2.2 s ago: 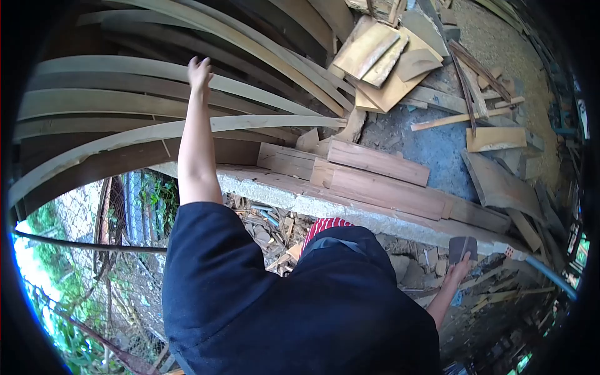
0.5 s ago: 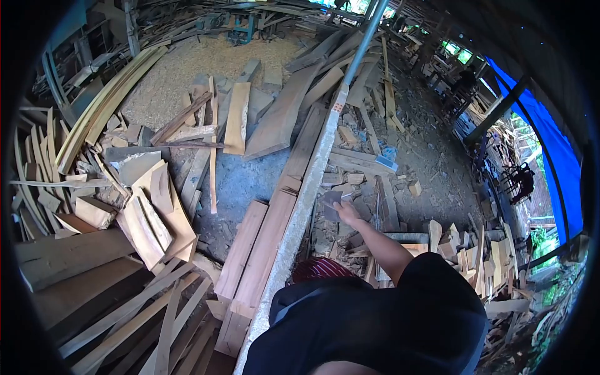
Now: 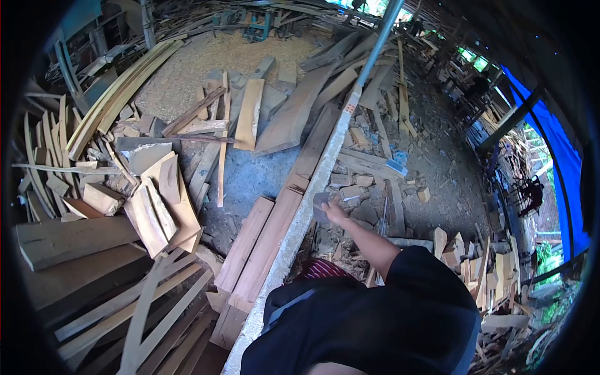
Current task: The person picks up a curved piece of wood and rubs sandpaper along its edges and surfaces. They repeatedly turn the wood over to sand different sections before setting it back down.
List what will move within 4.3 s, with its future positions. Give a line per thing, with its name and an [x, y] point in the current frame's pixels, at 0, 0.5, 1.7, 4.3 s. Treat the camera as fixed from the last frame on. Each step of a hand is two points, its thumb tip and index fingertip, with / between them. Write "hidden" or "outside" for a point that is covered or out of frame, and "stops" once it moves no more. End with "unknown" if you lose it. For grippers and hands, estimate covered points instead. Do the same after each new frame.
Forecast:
long curved pale wood strip: hidden [80, 275] [315, 50] hidden
dark gray sandpaper sheet: hidden [318, 204] [366, 187] hidden

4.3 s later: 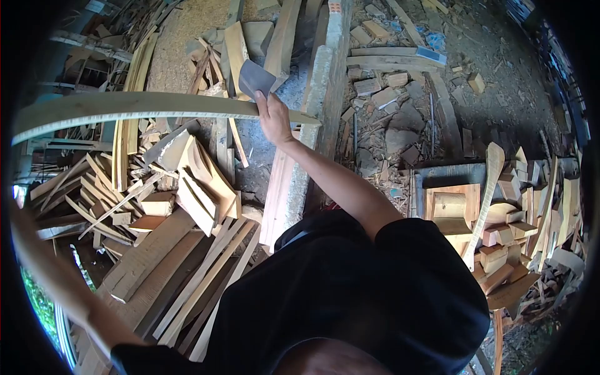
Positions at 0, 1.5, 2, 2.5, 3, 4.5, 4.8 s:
long curved pale wood strip: hidden [177, 71] [183, 72] [174, 69] [76, 94] [131, 155] [142, 166]
dark gray sandpaper sheet: hidden [274, 97] [299, 109] [308, 121] [320, 124] [289, 101] [279, 110]

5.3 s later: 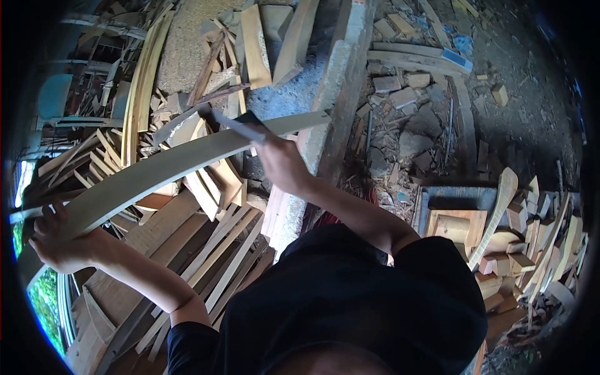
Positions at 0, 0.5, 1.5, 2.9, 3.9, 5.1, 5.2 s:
long curved pale wood strip: [136, 181] [140, 167] [138, 145] [122, 152] [93, 131] [111, 143] [111, 140]
dark gray sandpaper sheet: [243, 126] [286, 120] [329, 106] [305, 108] [162, 110] [275, 113] [302, 107]
left hand: [38, 241]/[41, 219] [42, 206]/[47, 199] [40, 160]/[44, 165] [36, 173]/[32, 184] unknown
right hand: [265, 137]/[262, 136] [296, 142]/[289, 118] [322, 125]/[326, 109] [314, 125]/[306, 104] [172, 126]/[153, 109] [272, 127]/[266, 119] [290, 123]/[288, 137]

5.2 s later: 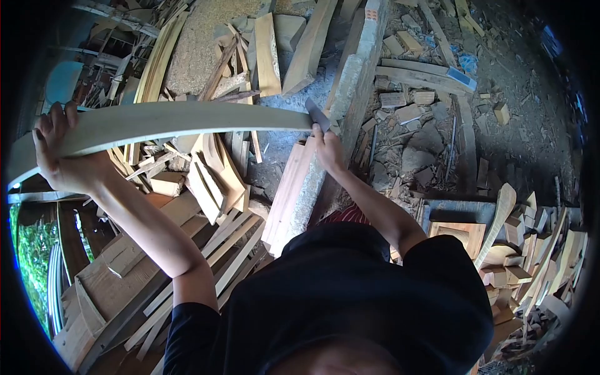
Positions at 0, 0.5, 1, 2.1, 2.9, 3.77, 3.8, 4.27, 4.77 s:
long curved pale wood strip: [136, 122] [138, 120] [149, 129] [142, 176] [228, 76] [422, 136] [419, 141] [411, 120] [23, 174]
dark gray sandpaper sheet: [318, 115] [289, 107] [285, 101] [342, 144] [515, 130] hidden hidden hidden [517, 177]
left hand: [39, 134]/[50, 124] [39, 132]/[49, 111] [37, 147]/[46, 131] [61, 198]/[53, 183] [207, 62]/[217, 30] [386, 180]/[378, 165] [382, 182]/[376, 164] [367, 109]/[372, 95] unknown
right hand: [306, 129]/[303, 143] [283, 118]/[283, 124] [291, 111]/[288, 120] [363, 135]/[343, 131] [524, 149]/[518, 134] unknown

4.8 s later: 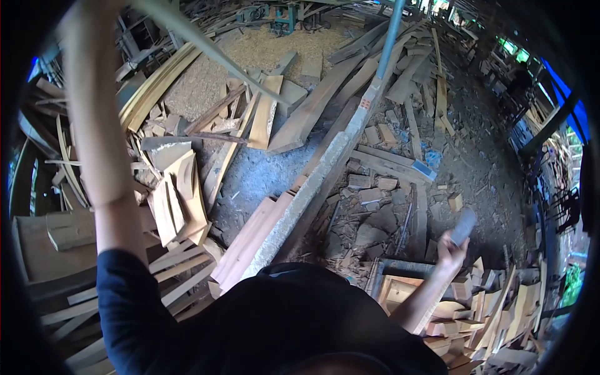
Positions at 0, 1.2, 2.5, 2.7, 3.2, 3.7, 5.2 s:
long curved pale wood strip: [164, 14] [132, 127] [135, 181] [133, 195] [105, 266] [98, 288] [169, 184]
dark gray sandpaper sheet: [462, 227] [395, 197] [356, 191] [347, 193] [269, 155] [171, 240] [293, 121]
right hand: [467, 237]/[463, 230] [406, 202]/[402, 198] [370, 193]/[364, 191] [361, 193]/[354, 191] [273, 163]/[273, 155] [178, 255]/[166, 243] [297, 128]/[300, 136]

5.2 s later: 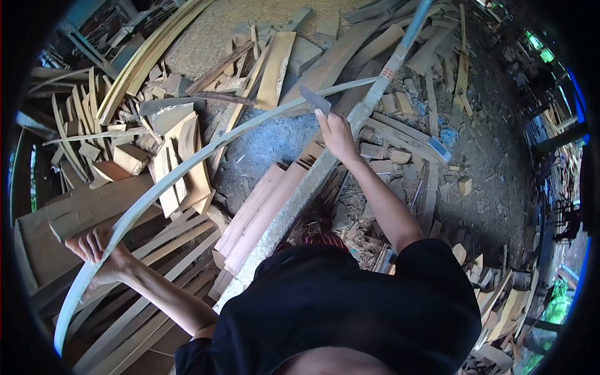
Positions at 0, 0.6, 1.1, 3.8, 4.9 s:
long curved pale wood strip: [164, 185] [137, 225] [140, 238] hidden [229, 58]
dark gray sandpaper sheet: [315, 99] [255, 111] [167, 201] hidden [322, 151]
left hand: [84, 304]/[72, 242] [83, 290]/[84, 251] [97, 301]/[83, 272] unknown
right hand: [320, 110]/[322, 118] [266, 121]/[271, 122] [176, 225]/[161, 214] unknown

